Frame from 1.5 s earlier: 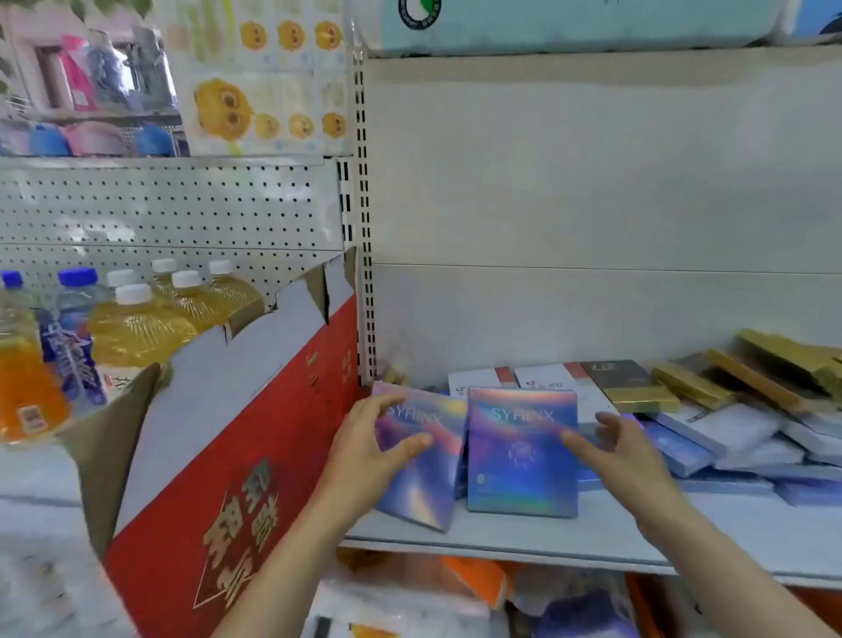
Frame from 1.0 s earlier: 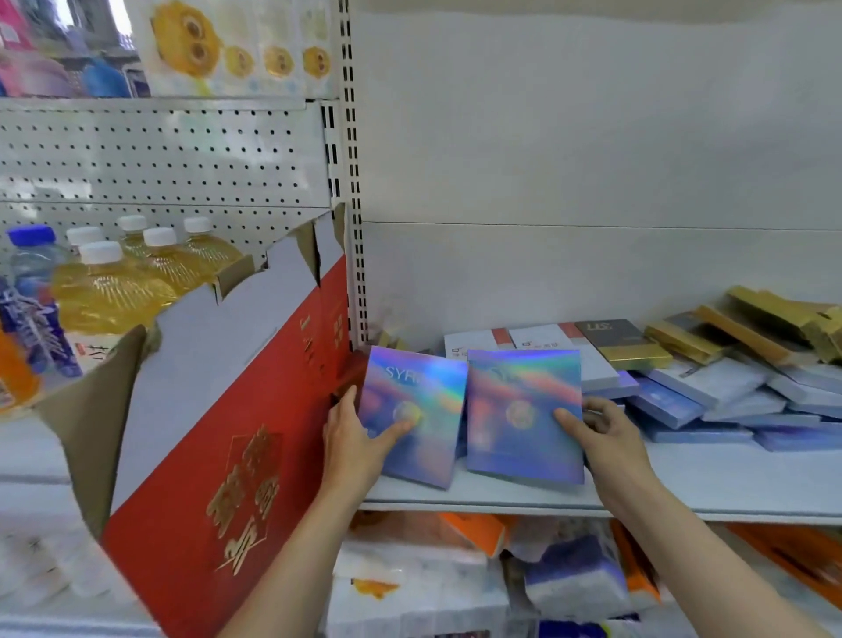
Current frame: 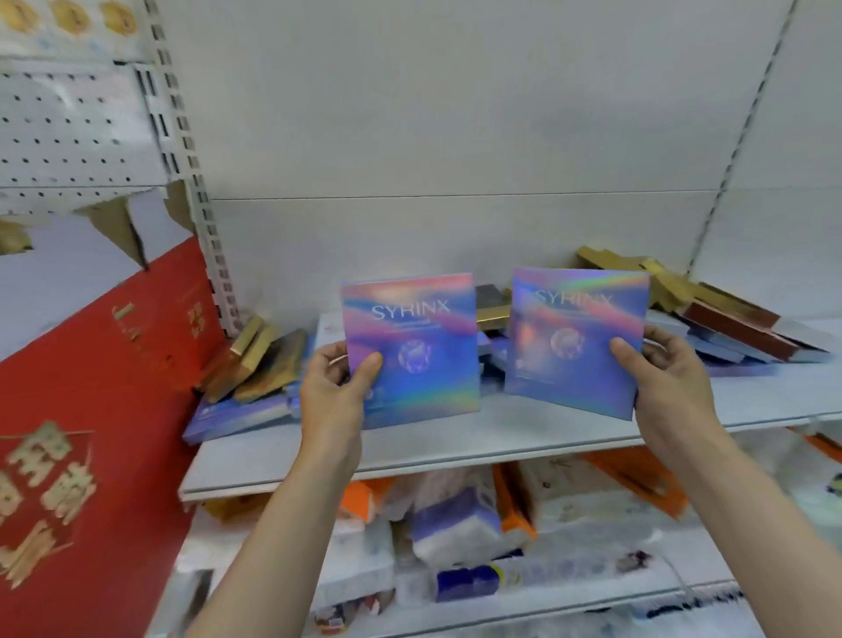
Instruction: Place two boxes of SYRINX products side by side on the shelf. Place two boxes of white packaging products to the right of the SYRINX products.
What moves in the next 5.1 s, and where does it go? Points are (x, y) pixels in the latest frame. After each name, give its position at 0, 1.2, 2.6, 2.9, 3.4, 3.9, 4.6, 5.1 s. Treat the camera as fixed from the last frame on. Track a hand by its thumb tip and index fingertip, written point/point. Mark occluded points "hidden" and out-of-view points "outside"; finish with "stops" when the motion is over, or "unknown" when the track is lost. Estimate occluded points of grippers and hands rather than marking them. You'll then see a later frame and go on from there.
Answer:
iridescent blue SYRINX box: (412, 350) (794, 246) (819, 278) outside (828, 294) (828, 293) outside outside
iridescent blue SYRINX box: (575, 341) outside (833, 255) outside (813, 290) (811, 291) (801, 286) (801, 286)
left hand: (375, 360)/(360, 351) (798, 240)/(782, 237) outside/(834, 267) outside (815, 293)/(810, 253) (814, 293)/(806, 254) outside/(837, 207) outside
right hand: (616, 339)/(626, 327) outside outside outside outside outside outside outside

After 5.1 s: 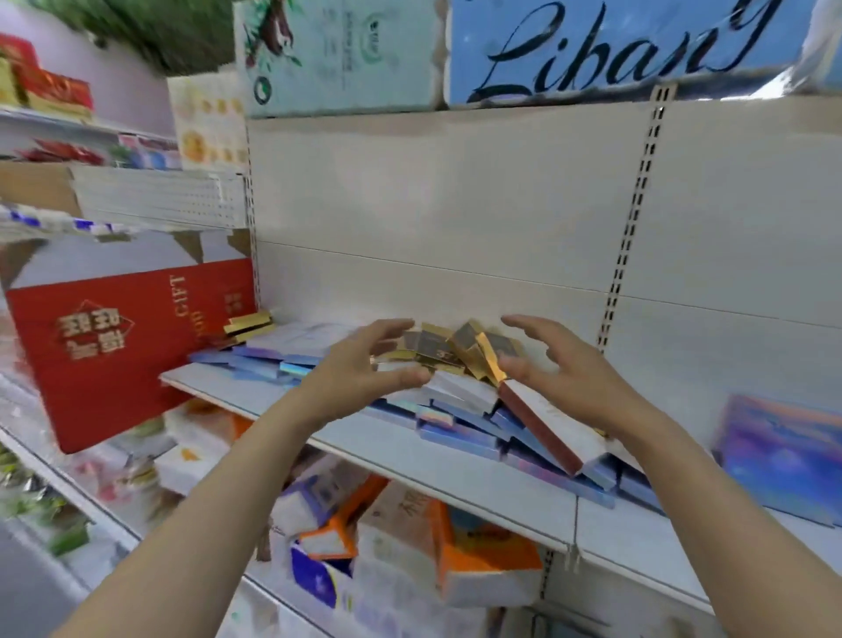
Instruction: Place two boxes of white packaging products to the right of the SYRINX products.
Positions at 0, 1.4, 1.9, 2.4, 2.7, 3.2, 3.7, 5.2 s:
white box with red corner: hidden (277, 330) (258, 331) (260, 330) (257, 326) (311, 339) (516, 458) outside
white box with red corner: hidden (308, 335) (305, 339) (311, 326) (321, 337) (401, 379) (701, 594) outside
left hand: (433, 370)/(418, 319) (270, 329)/(282, 327) (244, 338)/(265, 338) (257, 358)/(260, 314) (252, 334)/(247, 303) (308, 352)/(305, 334) (507, 459)/(506, 427) outside
right hand: (501, 354)/(500, 314) (287, 337)/(314, 325) (285, 347)/(330, 337) (304, 337)/(313, 337) (309, 350)/(328, 347) (391, 395)/(414, 396) (732, 632)/outside outside

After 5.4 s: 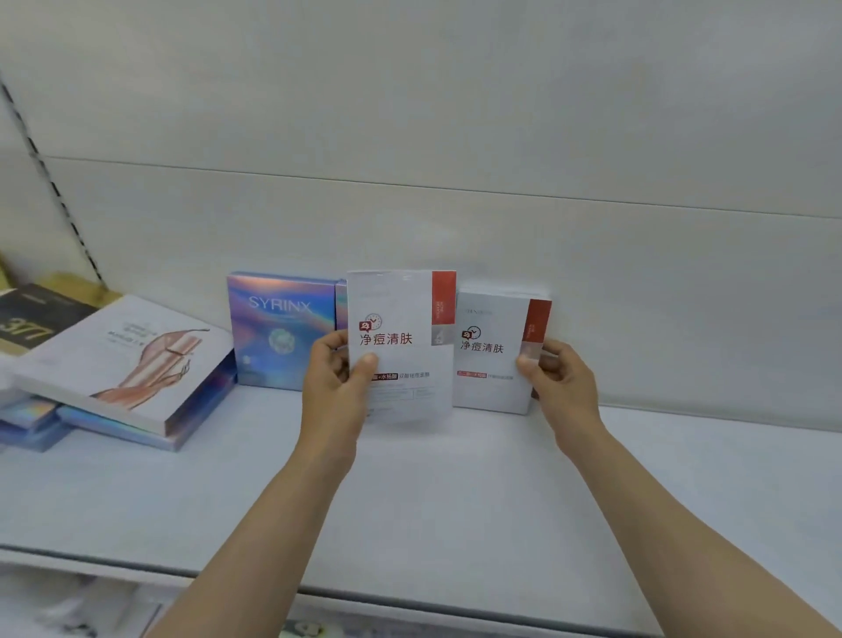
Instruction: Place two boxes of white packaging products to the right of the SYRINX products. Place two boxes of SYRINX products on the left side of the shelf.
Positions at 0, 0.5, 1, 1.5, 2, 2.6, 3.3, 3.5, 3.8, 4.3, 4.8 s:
white box with red corner: (401, 346) (473, 345) (494, 361) (489, 359) (500, 354) stops
white box with red corner: (499, 353) (515, 300) (515, 300) (515, 300) hidden hidden hidden hidden hidden hidden hidden
left hand: (371, 355)/(358, 337) (440, 353)/(431, 329) (411, 341)/(397, 289) (414, 344)/(397, 289) (366, 344)/(339, 269) outside unknown
right hand: (519, 358)/(530, 341) (504, 337)/(514, 322) (523, 355)/(536, 345) (504, 354)/(531, 338) (504, 314)/(548, 276) outside unknown

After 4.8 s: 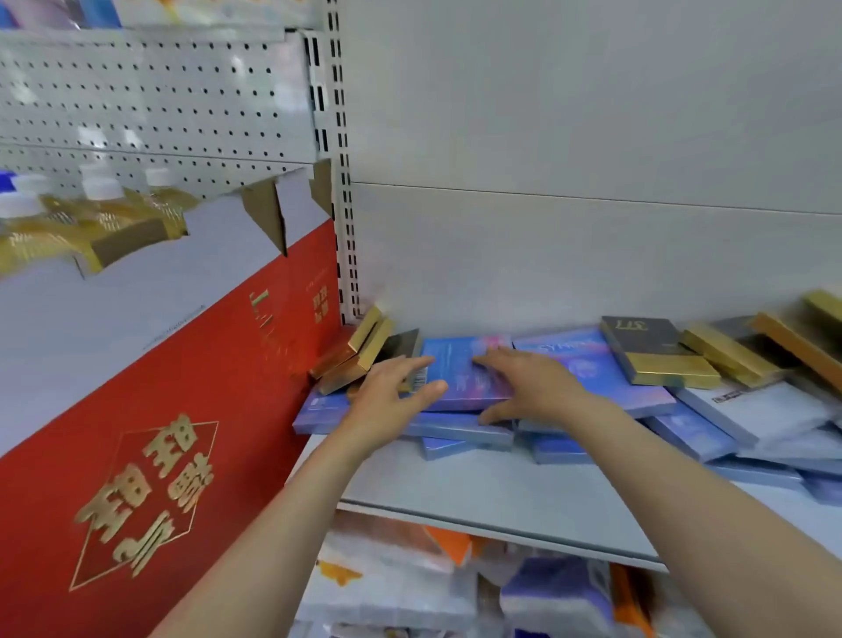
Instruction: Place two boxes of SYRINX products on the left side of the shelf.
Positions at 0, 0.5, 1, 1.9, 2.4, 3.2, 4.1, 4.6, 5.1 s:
iridescent blue SYRINX box: (462, 371) (499, 291) (455, 339) (462, 349) (782, 368) outside outside outside outside
iridescent blue SYRINX box: (592, 372) (592, 372) (574, 377) (564, 387) outside outside outside outside outside
left hand: (447, 383)/(436, 359) (463, 320)/(428, 301) (422, 341)/(409, 336) (419, 364)/(413, 349) (730, 384)/(711, 362) outside outside outside outside
right hand: (477, 416)/(473, 356) (554, 300)/(541, 320) (559, 390)/(556, 391) (588, 376)/(594, 373) outside outside outside outside outside

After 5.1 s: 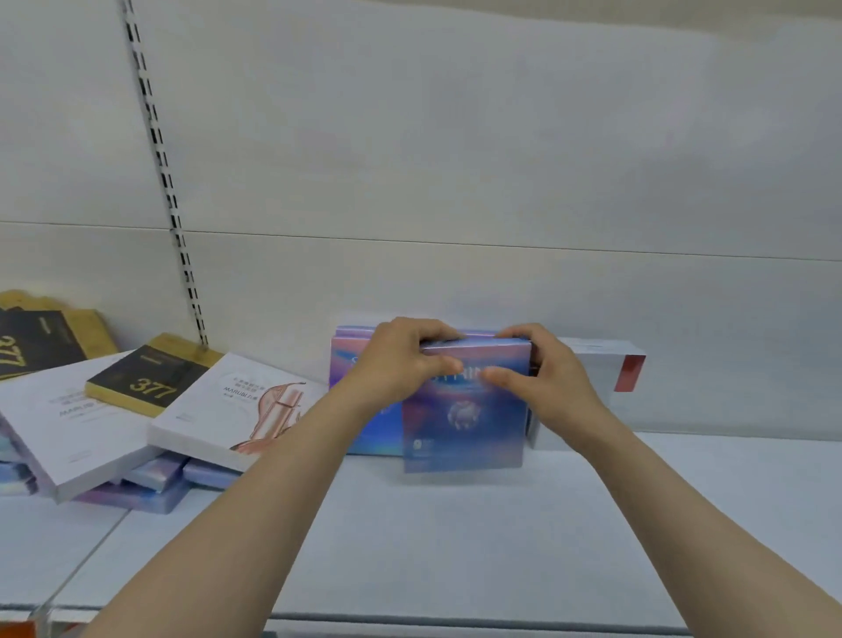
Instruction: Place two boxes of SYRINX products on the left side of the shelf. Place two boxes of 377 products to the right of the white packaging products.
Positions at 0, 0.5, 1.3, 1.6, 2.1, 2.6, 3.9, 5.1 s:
iridescent blue SYRINX box: (466, 406) (493, 403) (485, 394) stops
left hand: (459, 365)/(461, 338) (408, 382)/(392, 327) (414, 379)/(393, 325) (373, 349)/(346, 295) outside outside outside outside
right hand: (485, 370)/(499, 336) (514, 366)/(531, 351) (489, 384)/(510, 337) (448, 321)/(461, 282) outside/(24, 286) outside outside outside

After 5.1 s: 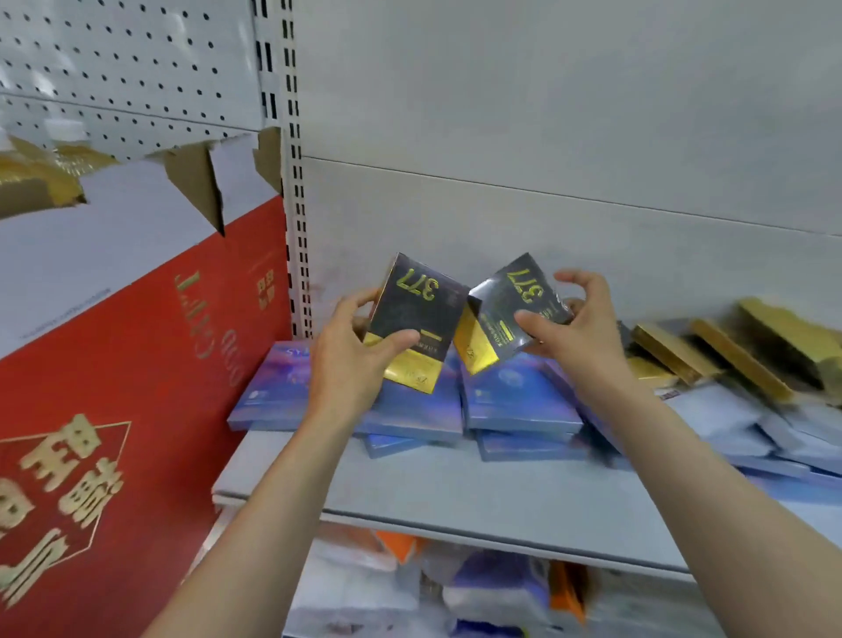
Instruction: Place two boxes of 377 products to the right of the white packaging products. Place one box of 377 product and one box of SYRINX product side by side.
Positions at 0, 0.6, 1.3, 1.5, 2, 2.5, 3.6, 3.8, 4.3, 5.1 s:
black and gold 377 box: (416, 322) outside outside outside outside outside outside outside outside hidden
black and gold 377 box: (510, 313) outside outside outside outside outside outside outside outside hidden
left hand: (417, 332)/(389, 291) outside outside outside outside outside outside outside outside outside
right hand: (517, 317)/(553, 276) outside outside outside outside outside outside outside outside outside

